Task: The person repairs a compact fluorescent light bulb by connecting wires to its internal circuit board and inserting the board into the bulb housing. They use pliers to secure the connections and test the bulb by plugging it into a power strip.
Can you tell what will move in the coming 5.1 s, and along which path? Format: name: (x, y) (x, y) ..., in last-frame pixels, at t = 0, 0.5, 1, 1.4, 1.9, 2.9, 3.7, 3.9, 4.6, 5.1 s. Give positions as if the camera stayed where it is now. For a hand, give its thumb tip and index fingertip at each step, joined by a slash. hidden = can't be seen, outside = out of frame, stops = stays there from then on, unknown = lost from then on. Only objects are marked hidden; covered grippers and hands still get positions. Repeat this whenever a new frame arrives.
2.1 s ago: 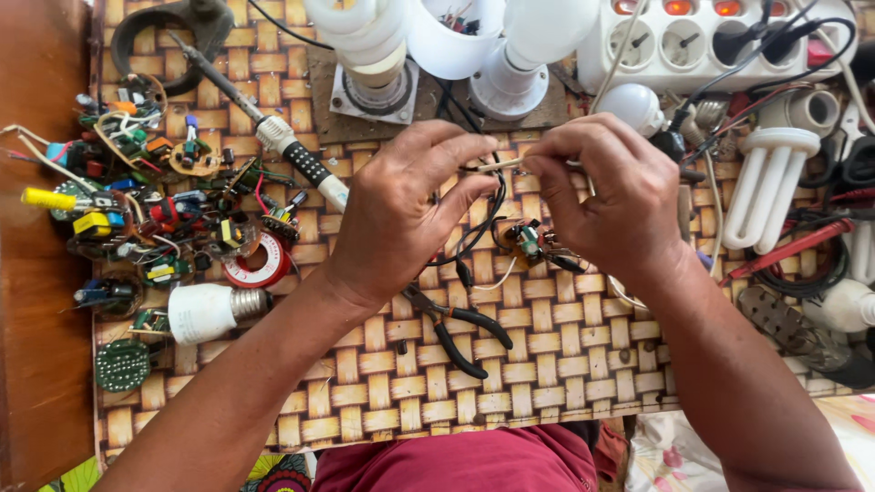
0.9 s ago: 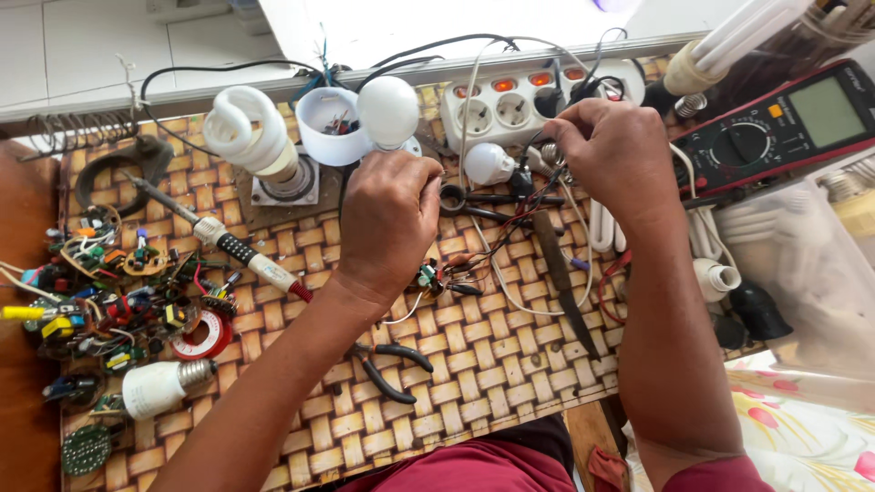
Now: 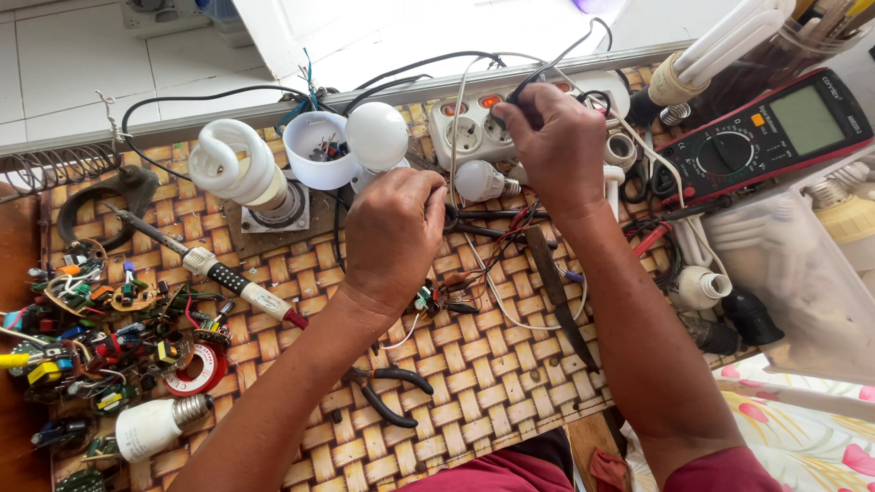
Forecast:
black power plug with cord: (509, 112) (498, 124) stops
left hand: (439, 191)/(439, 189) (441, 192)/(441, 191) (438, 191)/(439, 192) (436, 190)/(438, 193) (384, 229)/(385, 224) (361, 287)/(362, 285) (356, 282)/(361, 288) (358, 279)/(360, 287) (367, 280)/(369, 279) (368, 280)/(369, 278)
right hand: (492, 105)/(512, 110) (492, 115)/(514, 122) (495, 116)/(513, 120) (495, 120)/(511, 128) (511, 119)/(516, 116) (466, 196)/(472, 197) (459, 200)/(466, 203) stops

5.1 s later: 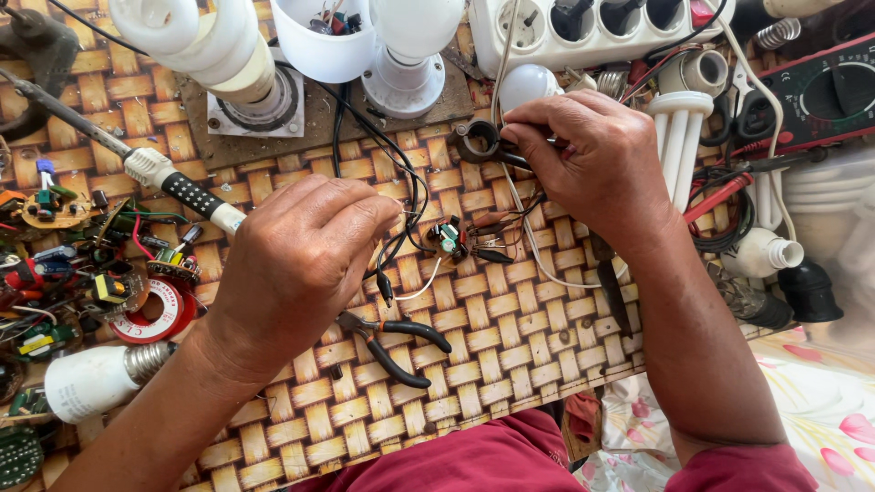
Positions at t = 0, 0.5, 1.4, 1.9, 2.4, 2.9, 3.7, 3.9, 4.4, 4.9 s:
black test lead with cream probe tip: (409, 213) (405, 211) (399, 208) (397, 211) (392, 212) (397, 226) (404, 215) hidden hidden hidden
left hand: (387, 213)/(391, 211) (382, 212)/(388, 209) (383, 213)/(382, 208) (383, 216)/(381, 209) (380, 215)/(380, 205) (381, 220)/(379, 223) (387, 217)/(384, 208) (390, 216)/(387, 207) (377, 202)/(374, 191) (387, 176)/(383, 172)
right hand: (506, 123)/(514, 120) (505, 123)/(512, 120) (500, 125)/(506, 121) (472, 157)/(477, 152) (478, 151)/(481, 144) (478, 150)/(481, 143) (478, 152)/(482, 145) (480, 150)/(485, 145) (495, 138)/(501, 130) (669, 6)/outside

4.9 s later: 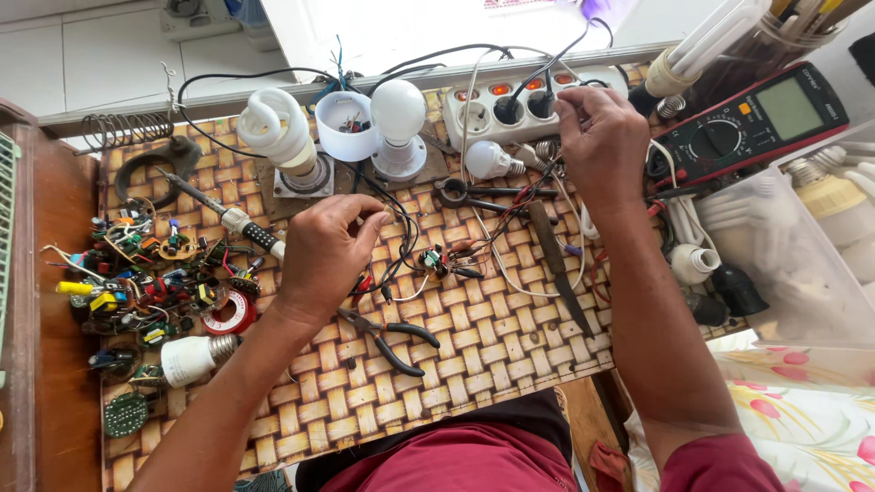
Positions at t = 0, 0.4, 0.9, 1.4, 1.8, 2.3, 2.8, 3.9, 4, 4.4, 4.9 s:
black power plug with cord: (507, 108) (507, 109) (533, 102) (533, 168) stops
black alligator clip on thick black lead: (386, 291) (386, 291) (386, 291) (386, 291) (391, 282) (398, 270) (403, 265) (400, 260) (398, 259) (394, 258) (390, 252)
black alligator clip on thin wire: (466, 272) (466, 272) (466, 272) (466, 272) (466, 272) (466, 272) (466, 272) (447, 261) (446, 260) (451, 268) (444, 261)
left hand: (386, 215)/(383, 213) (414, 191)/(411, 187) (407, 196)/(407, 193) (371, 249)/(359, 244) (396, 269)/(397, 250) (403, 269)/(404, 266) (400, 265)/(402, 260) (397, 262)/(400, 257) (397, 261)/(397, 256) stops
right hand: (558, 102)/(560, 96) (505, 110)/(518, 103) (542, 91)/(544, 95) (487, 204)/(486, 194) (470, 254)/(456, 247) (469, 238)/(456, 238) (471, 251)/(453, 238) (453, 260)/(449, 248) (452, 256)/(451, 247) (463, 240)/(459, 238) (450, 261)/(448, 254)

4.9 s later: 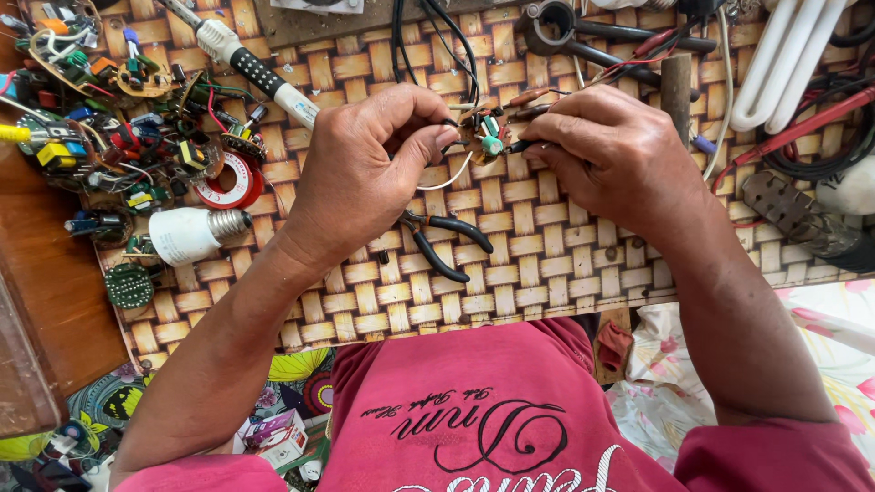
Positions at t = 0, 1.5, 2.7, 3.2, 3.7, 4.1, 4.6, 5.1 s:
small round circuit board with green capacitor: (487, 134) (552, 106) (525, 189) (494, 230) (475, 227) (471, 229) (475, 218) (473, 228)
black alligator clip on thick black lead: (447, 126) (438, 149) hidden (385, 158) stops
left hand: (452, 132)/(451, 125) (447, 160)/(447, 147) (473, 188)/(497, 164) (462, 231)/(500, 165) (443, 254)/(485, 172) (456, 269)/(469, 191) (496, 255)/(444, 181) (508, 265)/(443, 201)
right hand: (528, 143)/(526, 132) (530, 147)/(555, 67) (526, 192)/(528, 143) (512, 215)/(478, 189) (548, 220)/(534, 203) (534, 269)/(503, 231) (525, 254)/(506, 209) (512, 236)/(480, 219)

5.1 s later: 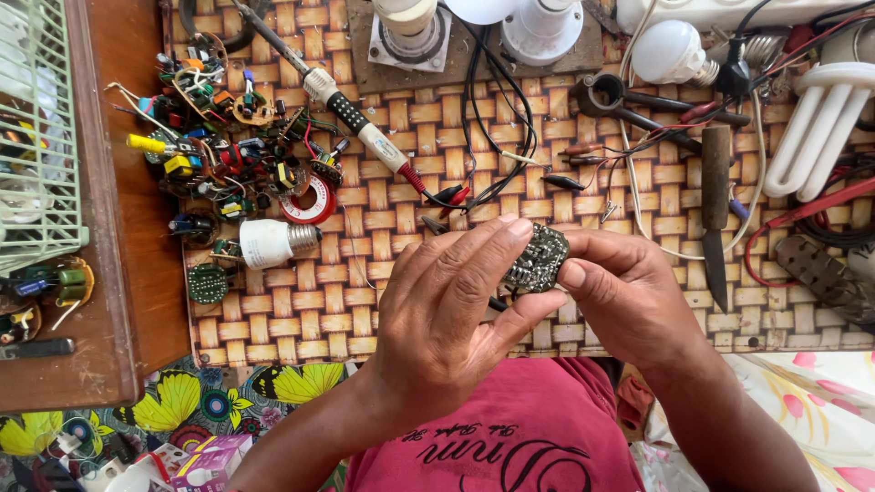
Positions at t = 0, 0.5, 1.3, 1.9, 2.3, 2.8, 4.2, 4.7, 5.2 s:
small round circuit board with green capacitor: (535, 260) (527, 263) (539, 275) (553, 304) (548, 304) (549, 311) (522, 280) (519, 277) (514, 282)
left hand: (562, 295)/(517, 233) (562, 304)/(511, 241) (510, 282)/(514, 271) (506, 319)/(524, 325) (504, 327)/(526, 326) (502, 336)/(527, 335) (501, 298)/(499, 265) (494, 295)/(493, 263) (507, 314)/(511, 247)
right hand: (564, 270)/(534, 254) (558, 273)/(528, 261) (561, 295)/(552, 259) (579, 313)/(572, 280) (584, 309)/(569, 277) (582, 312)/(574, 288) (556, 280)/(534, 247) (554, 272)/(534, 243) (542, 263)/(538, 258)

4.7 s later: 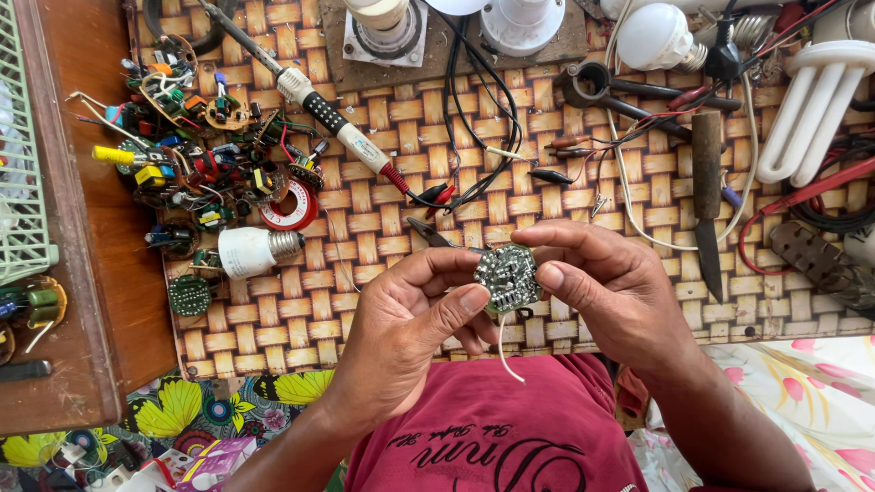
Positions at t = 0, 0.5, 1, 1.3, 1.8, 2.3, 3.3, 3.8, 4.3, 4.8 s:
small round circuit board with green capacitor: (507, 276) (502, 282) (455, 282) (416, 280) (389, 283) (394, 279) (414, 274) (422, 260) (509, 248) (529, 285)
left hand: (481, 297)/(480, 263) (495, 316)/(497, 246) (457, 325)/(433, 254) (424, 322)/(397, 249) (369, 312)/(369, 265) (379, 307)/(371, 263) (407, 303)/(391, 261) (408, 288)/(401, 234) (490, 288)/(480, 221) (508, 289)/(510, 256)
right hand: (543, 269)/(522, 240) (531, 260)/(527, 256) (529, 215)/(507, 225) (480, 272)/(473, 259) (420, 281)/(422, 269) (428, 267)/(426, 264) (450, 275)/(449, 256) (458, 272)/(462, 248) (550, 278)/(564, 253) (573, 308)/(590, 293)

